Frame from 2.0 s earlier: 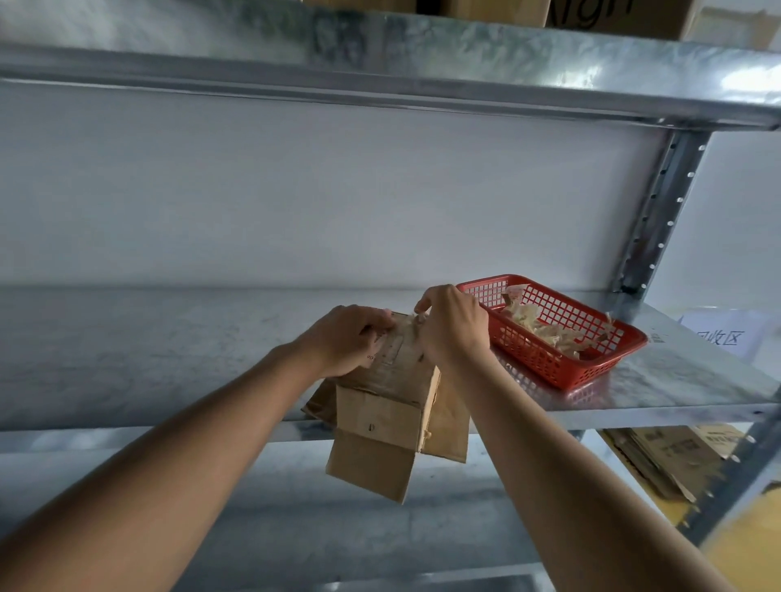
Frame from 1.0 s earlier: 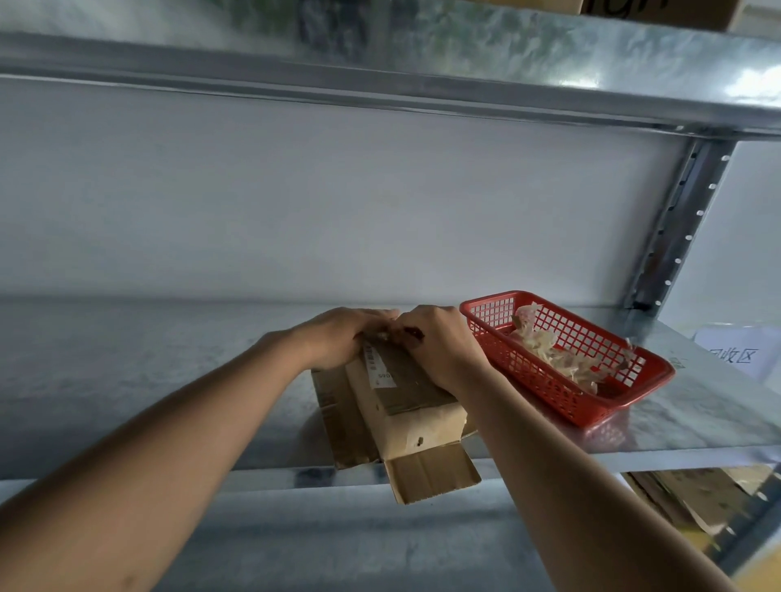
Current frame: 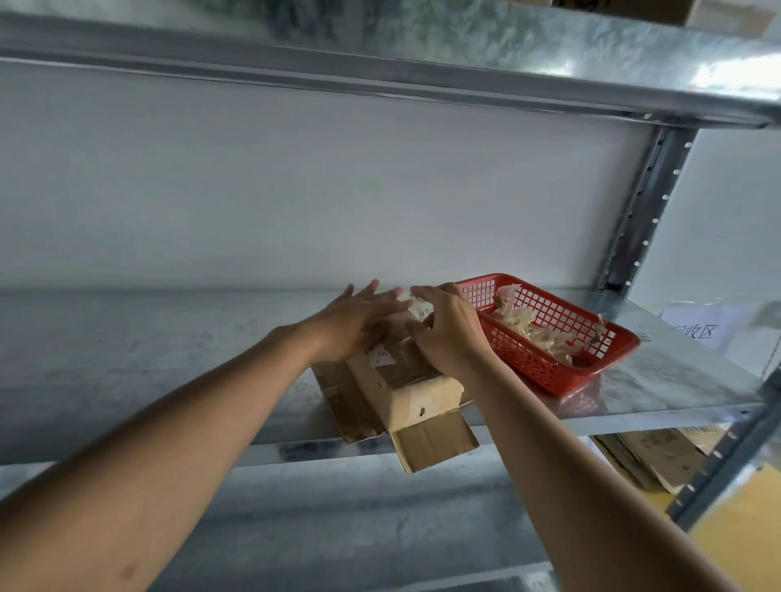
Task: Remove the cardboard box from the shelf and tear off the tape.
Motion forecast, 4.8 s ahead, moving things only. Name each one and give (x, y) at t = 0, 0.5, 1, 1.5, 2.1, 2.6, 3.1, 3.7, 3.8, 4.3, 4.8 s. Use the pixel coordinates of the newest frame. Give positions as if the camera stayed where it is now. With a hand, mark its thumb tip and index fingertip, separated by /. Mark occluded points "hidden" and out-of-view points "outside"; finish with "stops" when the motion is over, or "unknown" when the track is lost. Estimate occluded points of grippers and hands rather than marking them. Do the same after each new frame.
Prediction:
small brown cardboard box with white label: (400, 381) (397, 373) (396, 379) (395, 379) (387, 360) (384, 363) (379, 360) stops
strip of clear packing tape: (415, 309) (400, 350) (399, 342) (404, 343) (419, 329) (409, 322) (410, 336) (429, 372) (426, 378) (446, 361) (439, 357)
left hand: (381, 323)/(407, 298) (380, 316)/(398, 316) (402, 347)/(404, 335) (403, 350)/(407, 339) (399, 340)/(409, 337) (402, 341)/(414, 350) (401, 335)/(410, 349) unknown
right hand: (413, 321)/(416, 282) (420, 342)/(424, 358) (419, 352)/(411, 323) (419, 341)/(408, 335) (432, 315)/(445, 293) (404, 338)/(415, 309) (425, 339)/(421, 344) (423, 373)/(432, 375) (427, 371)/(428, 384) (431, 369)/(447, 337) (428, 373)/(431, 357)

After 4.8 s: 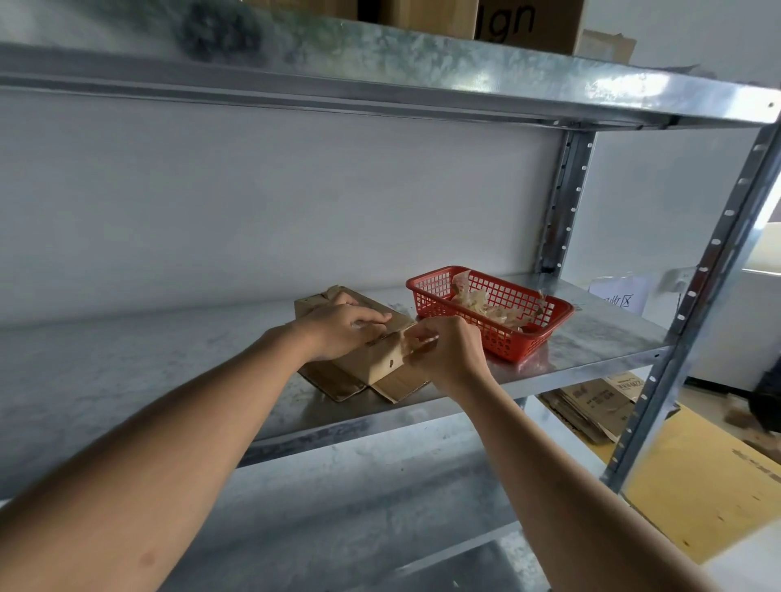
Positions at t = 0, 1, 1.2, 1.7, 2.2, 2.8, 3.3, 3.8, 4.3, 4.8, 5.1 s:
small brown cardboard box with white label: (360, 345) (405, 341) (405, 341) (414, 353) (386, 359) (375, 355) (371, 355) (370, 353) (362, 330) (355, 309) (349, 308)
strip of clear packing tape: (411, 342) (505, 315) (505, 314) hidden hidden hidden hidden hidden hidden hidden hidden
left hand: (391, 326)/(391, 318) (426, 343)/(432, 310) (425, 341)/(430, 311) (443, 377)/(405, 314) (387, 373)/(355, 312) (371, 359)/(345, 323) (332, 348)/(333, 321) (330, 350)/(317, 343) (329, 314)/(335, 301) (339, 332)/(330, 298) (313, 300)/(320, 265)
right hand: (405, 355)/(406, 341) (514, 315)/(506, 307) (522, 308)/(511, 305) (438, 318)/(424, 303) (414, 350)/(407, 332) (410, 354)/(412, 318) (388, 296)/(415, 329) (390, 321)/(388, 309) (398, 267)/(390, 261) (365, 293)/(381, 250) (377, 322)/(382, 259)

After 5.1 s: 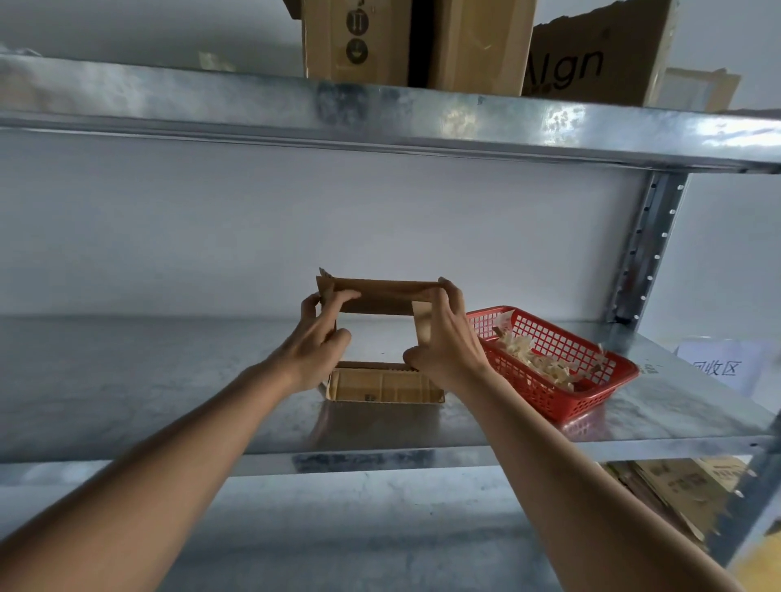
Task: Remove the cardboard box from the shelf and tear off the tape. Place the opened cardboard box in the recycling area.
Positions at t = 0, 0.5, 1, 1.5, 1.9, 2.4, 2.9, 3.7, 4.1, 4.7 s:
small brown cardboard box with white label: (382, 339) (380, 342) (355, 314) (356, 350) (411, 409) outside outside outside outside (768, 475)
left hand: (348, 328)/(359, 295) (348, 363)/(302, 261) (331, 302)/(273, 245) (331, 333)/(302, 299) (378, 379)/(362, 335) outside/(616, 477) outside outside outside (754, 472)/(720, 448)
right hand: (409, 356)/(421, 295) (447, 311)/(436, 285) (419, 324)/(438, 277) (403, 358)/(435, 308) (474, 440)/(531, 383) outside unknown

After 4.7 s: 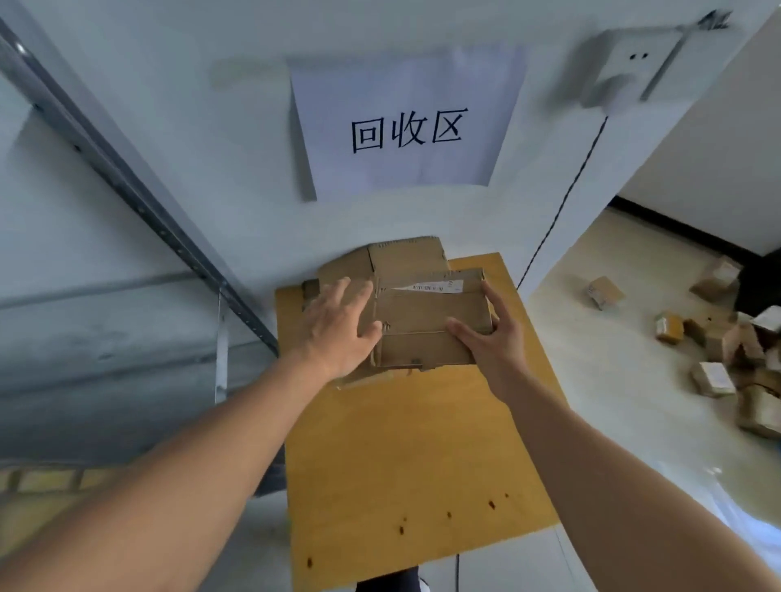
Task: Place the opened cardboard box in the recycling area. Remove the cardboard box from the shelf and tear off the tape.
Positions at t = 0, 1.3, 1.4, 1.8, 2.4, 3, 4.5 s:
small brown cardboard box with white label: (409, 320) (394, 311) (394, 312) (393, 311) (394, 311) (393, 310) outside
left hand: (381, 321)/(368, 280) (388, 333)/(384, 292) (387, 334)/(381, 291) (376, 320)/(378, 288) (366, 325)/(366, 288) (358, 332)/(369, 293) unknown
right hand: (447, 320)/(482, 281) (411, 324)/(404, 285) (411, 324)/(403, 283) (407, 322)/(398, 282) (428, 310)/(400, 279) (416, 326)/(402, 281) unknown

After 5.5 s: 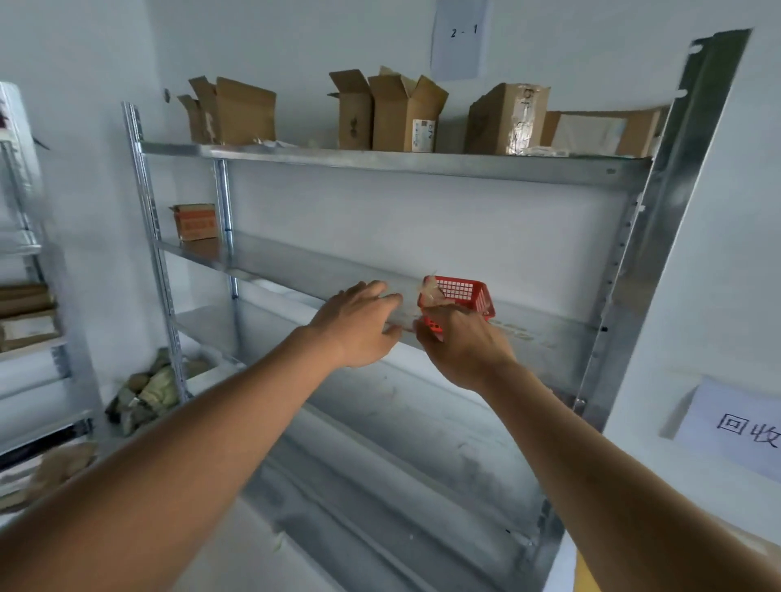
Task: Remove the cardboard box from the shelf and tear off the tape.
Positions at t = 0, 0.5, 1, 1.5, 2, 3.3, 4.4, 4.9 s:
narrow cardboard box with orange print: (195, 222) (195, 222) (195, 222) (195, 222) (195, 222) (190, 223) (248, 223) (291, 237)
left hand: (398, 323)/(394, 303) (307, 286)/(302, 267) (229, 260)/(226, 247) (178, 241)/(180, 230) (163, 221)/(165, 212) (178, 221)/(183, 216) (227, 221)/(229, 205) (264, 220)/(271, 206)
right hand: (419, 320)/(420, 319) (320, 274)/(320, 268) (241, 254)/(243, 249) (186, 234)/(193, 230) (170, 220)/(174, 223) (174, 214)/(182, 210) (248, 217)/(240, 215) (292, 243)/(291, 239)

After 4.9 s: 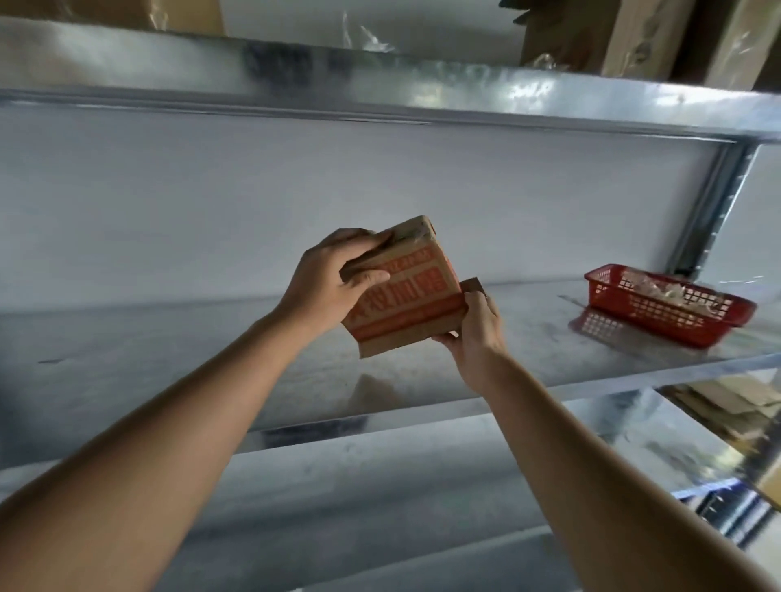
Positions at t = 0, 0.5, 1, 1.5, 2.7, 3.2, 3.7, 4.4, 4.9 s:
narrow cardboard box with orange print: (400, 290) (441, 306) (452, 318) (458, 308) (460, 310) (459, 311) (460, 311) (459, 311) (475, 309)
left hand: (384, 275)/(384, 235) (447, 280)/(453, 252) (469, 296)/(477, 276) (465, 276)/(488, 268) (478, 310)/(473, 274) (483, 308)/(473, 275) (485, 310)/(468, 260) (481, 310)/(465, 262) (504, 310)/(479, 286)
right hand: (467, 305)/(455, 298) (502, 308)/(483, 298) (509, 278)/(494, 275) (506, 275)/(498, 262) (491, 282)/(490, 279) (490, 276)/(487, 280) (490, 280)/(489, 285) (493, 274)/(491, 280) (483, 281)/(486, 282)

